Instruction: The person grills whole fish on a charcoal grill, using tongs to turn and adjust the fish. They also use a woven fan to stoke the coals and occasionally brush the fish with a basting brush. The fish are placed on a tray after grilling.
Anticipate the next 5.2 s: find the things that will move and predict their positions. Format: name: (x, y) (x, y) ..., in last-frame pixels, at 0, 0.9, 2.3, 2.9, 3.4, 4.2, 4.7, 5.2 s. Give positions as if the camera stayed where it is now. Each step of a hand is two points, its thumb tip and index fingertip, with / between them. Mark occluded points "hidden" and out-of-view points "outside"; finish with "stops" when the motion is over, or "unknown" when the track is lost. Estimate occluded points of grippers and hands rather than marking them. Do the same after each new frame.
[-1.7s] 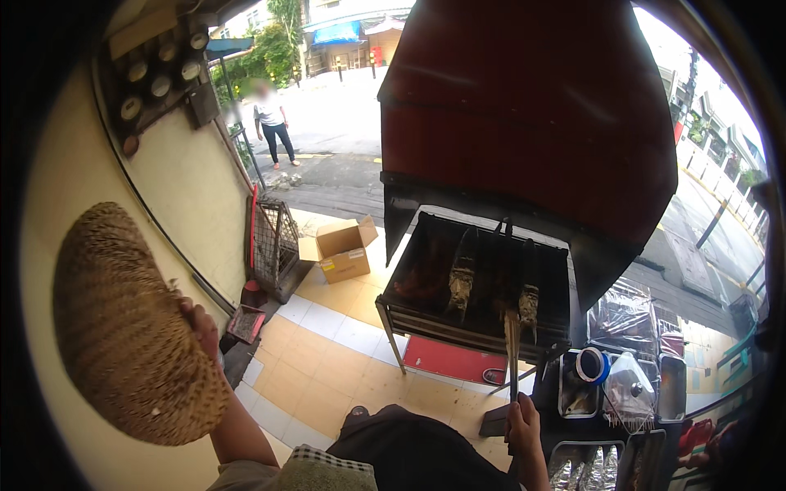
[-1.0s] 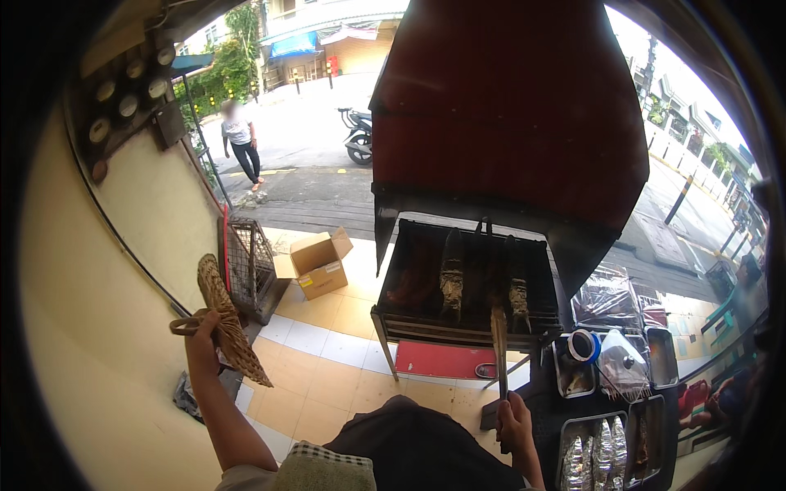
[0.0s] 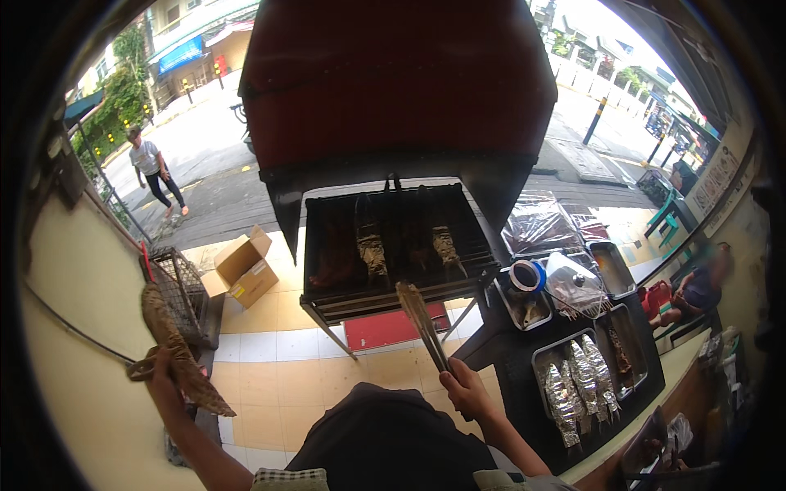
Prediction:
woven hand fan: (176, 352) (176, 353) (198, 326) (202, 372) (179, 356) (158, 347) (148, 357) (154, 336)
metal tongs: (429, 338) (419, 332) (430, 339) (408, 341) (407, 337) (411, 337) (411, 337) (420, 346)
left hand: (160, 353)/(161, 347) (167, 340)/(171, 338) (171, 356)/(173, 356) (238, 395)/(223, 389) (200, 356)/(205, 350) (133, 392)/(135, 386) (137, 383)/(137, 373) (147, 360)/(142, 358)
right hand: (440, 374)/(447, 376) (432, 372)/(438, 370) (441, 379)/(444, 374) (426, 379)/(435, 374) (423, 379)/(433, 370) (432, 376)/(437, 377) (429, 377)/(434, 376) (436, 385)/(444, 375)

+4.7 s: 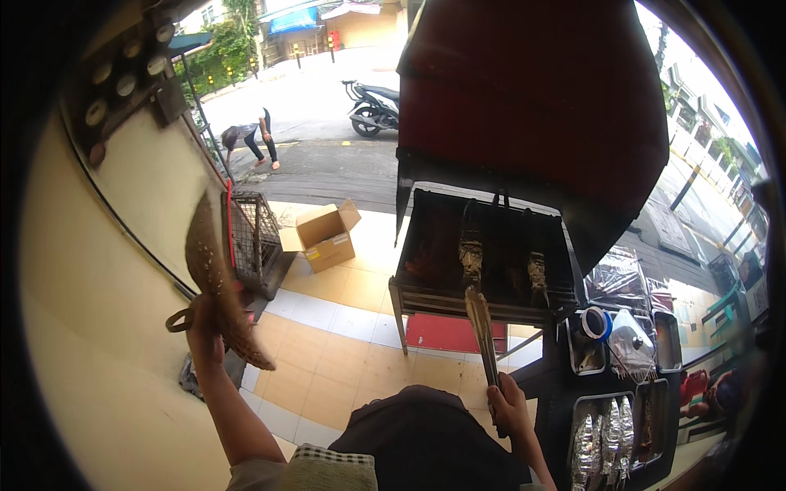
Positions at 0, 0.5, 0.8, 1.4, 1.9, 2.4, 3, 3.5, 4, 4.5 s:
woven hand fan: (216, 285) (230, 268) (217, 260) (183, 265) (243, 301) (264, 315) (257, 318) (289, 304) (179, 337) hidden
metal tongs: (485, 346) (489, 357) (501, 363) (493, 366) (497, 366) (494, 367) (488, 363) (493, 364) (503, 349) (501, 342)
left hand: (193, 305)/(197, 296) (214, 287)/(208, 284) (170, 302)/(179, 286) (155, 308)/(169, 292) (199, 300)/(210, 292) (239, 302)/(243, 300) (225, 305)/(234, 302) (244, 306)/(247, 307) (203, 344)/(212, 328) (212, 277)/(222, 263)
right hand: (489, 389)/(491, 389) (491, 398)/(499, 392) (498, 401)/(507, 397) (493, 403)/(502, 400) (495, 407)/(506, 400) (493, 406)/(502, 403) (489, 401)/(497, 402) (498, 400)/(508, 398) (512, 388)/(515, 383) (506, 383)/(507, 381)

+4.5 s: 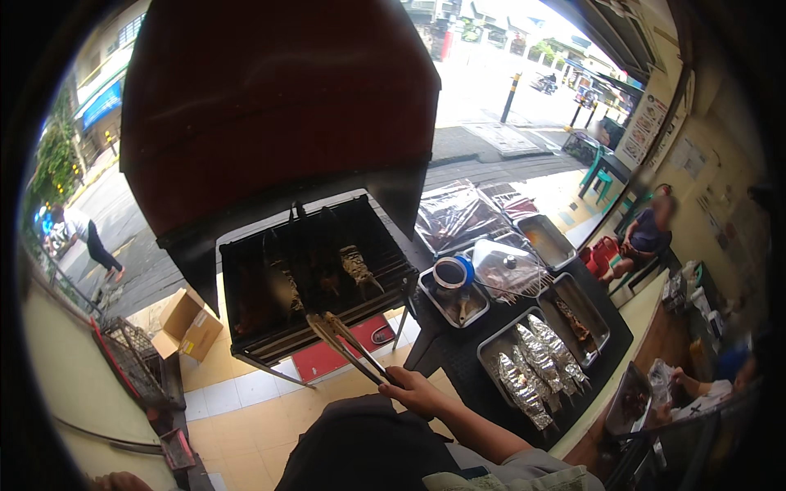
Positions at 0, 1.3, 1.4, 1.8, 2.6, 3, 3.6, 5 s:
woven hand fan: hidden (161, 354) (140, 372) (164, 367) (142, 419) (161, 409) (172, 408) (178, 406)
metal tongs: (354, 352) (336, 347) (328, 336) (270, 280) (265, 257) (264, 259) (268, 260) (271, 227)
reddish slab of meat: (252, 304) (252, 304) (252, 304) (252, 304) (252, 304) (250, 298) (247, 298) (217, 261)
left hand: (112, 431)/(111, 415) (132, 370)/(136, 369) (128, 376)/(131, 372) (127, 391)/(133, 384) (127, 453)/(123, 439) (151, 436)/(145, 432) (155, 439)/(148, 438) (159, 435)/(153, 433)
right hand: (380, 388)/(387, 381) (354, 383)/(364, 377) (346, 370)/(354, 367) (274, 297)/(294, 293) (267, 265)/(282, 258) (277, 266)/(289, 249) (284, 263)/(292, 247) (291, 235)/(290, 219)

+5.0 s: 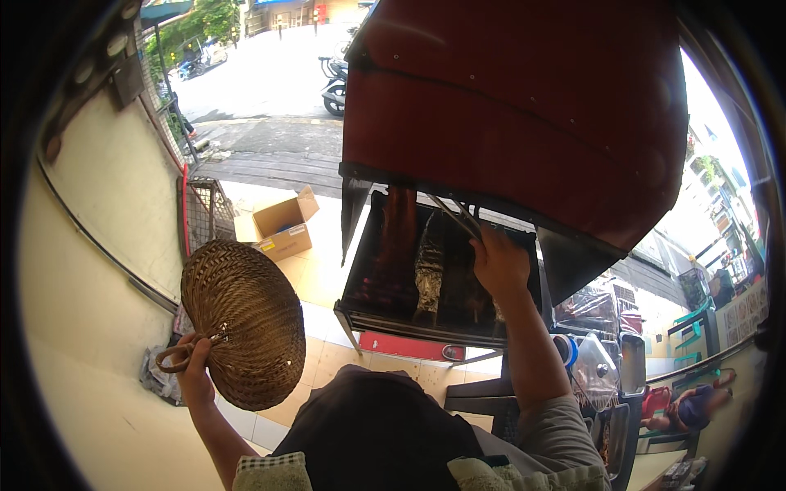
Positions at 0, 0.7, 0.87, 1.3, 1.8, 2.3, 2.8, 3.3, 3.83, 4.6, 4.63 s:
woven hand fan: (243, 324) (222, 336) (209, 332) (129, 359) (129, 333) (143, 341) (161, 329) (233, 298) (167, 314) (291, 242) (308, 251)
metal tongs: (459, 221) (442, 294) (443, 319) (428, 330) (432, 289) (423, 243) (414, 255) (427, 254) (402, 253) (539, 416) (536, 422)
reddish slab of meat: (399, 227) (390, 279) (386, 272) stops
left hand: (202, 341)/(194, 331) (183, 353)/(177, 345) (170, 350)/(166, 342) (134, 335)/(142, 325) (152, 322)/(157, 315) (141, 322)/(154, 314) (150, 323)/(157, 309) (164, 319)/(167, 307) (145, 321)/(157, 305) (200, 294)/(210, 267) (222, 298)/(232, 270)
right hand: (475, 243)/(484, 227) (464, 320)/(471, 302) (462, 345)/(469, 324) (438, 350)/(438, 358) (440, 320)/(449, 318) (423, 256)/(438, 244) (416, 272)/(432, 254) (426, 277)/(440, 280) (399, 274)/(417, 273) (535, 411)/(526, 414) (527, 423)/(518, 427)

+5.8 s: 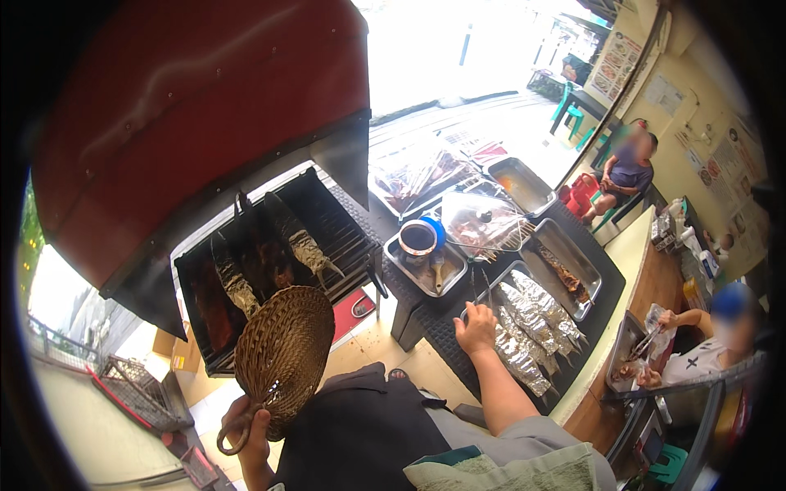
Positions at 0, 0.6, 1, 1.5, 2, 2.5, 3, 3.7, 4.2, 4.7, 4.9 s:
woven hand fan: (285, 358) (225, 396) (137, 480) hidden hidden outside (174, 468) (171, 464) (168, 452) (166, 448) (172, 481)
yellow-handled basting brush: (438, 274) (438, 266) (429, 231) (456, 259) (376, 233) (208, 314) (204, 263) (214, 300) (234, 347) (218, 330) (202, 267)
left hand: (264, 413)/(242, 396) (190, 452)/(188, 434) outside/(137, 483) outside outside/(111, 488) outside/(145, 485) outside outside outside outside outside
right hand: (456, 322)/(466, 304) (443, 257)/(444, 259) (431, 215)/(439, 222) (478, 259)/(468, 264) (420, 218)/(392, 229) (213, 324)/(208, 311) (203, 267)/(202, 258) (222, 315)/(221, 309) (245, 354)/(237, 348) (226, 336)/(222, 327) (200, 278)/(201, 263)

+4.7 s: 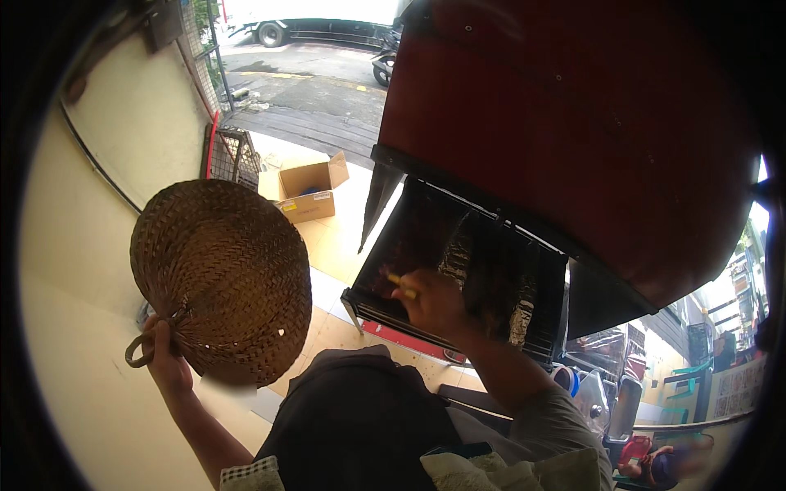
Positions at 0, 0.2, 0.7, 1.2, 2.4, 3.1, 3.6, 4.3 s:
woven hand fan: (221, 284) (187, 305) (187, 311) (213, 292) (304, 303) (148, 296) (148, 322) (141, 300)
metal tongs: hidden hidden hidden hidden (562, 453) (536, 464) (536, 464) (518, 477)
yellow-handled basting brush: (398, 282) (438, 221) (422, 206) (413, 270) (532, 418) stops
left hand: (156, 321)/(160, 307) (138, 344)/(146, 327) (139, 340)/(145, 328) (155, 324)/(161, 308) (242, 280)/(245, 266) (113, 319)/(122, 298) (116, 341)/(119, 318) (121, 321)/(117, 315)
right hand: (401, 297)/(406, 287) (431, 228)/(443, 219) (433, 205)/(439, 199) (416, 282)/(422, 273) (563, 437)/(559, 442) (507, 466)/(524, 468) (505, 467)/(522, 468) (450, 444)/(463, 440)

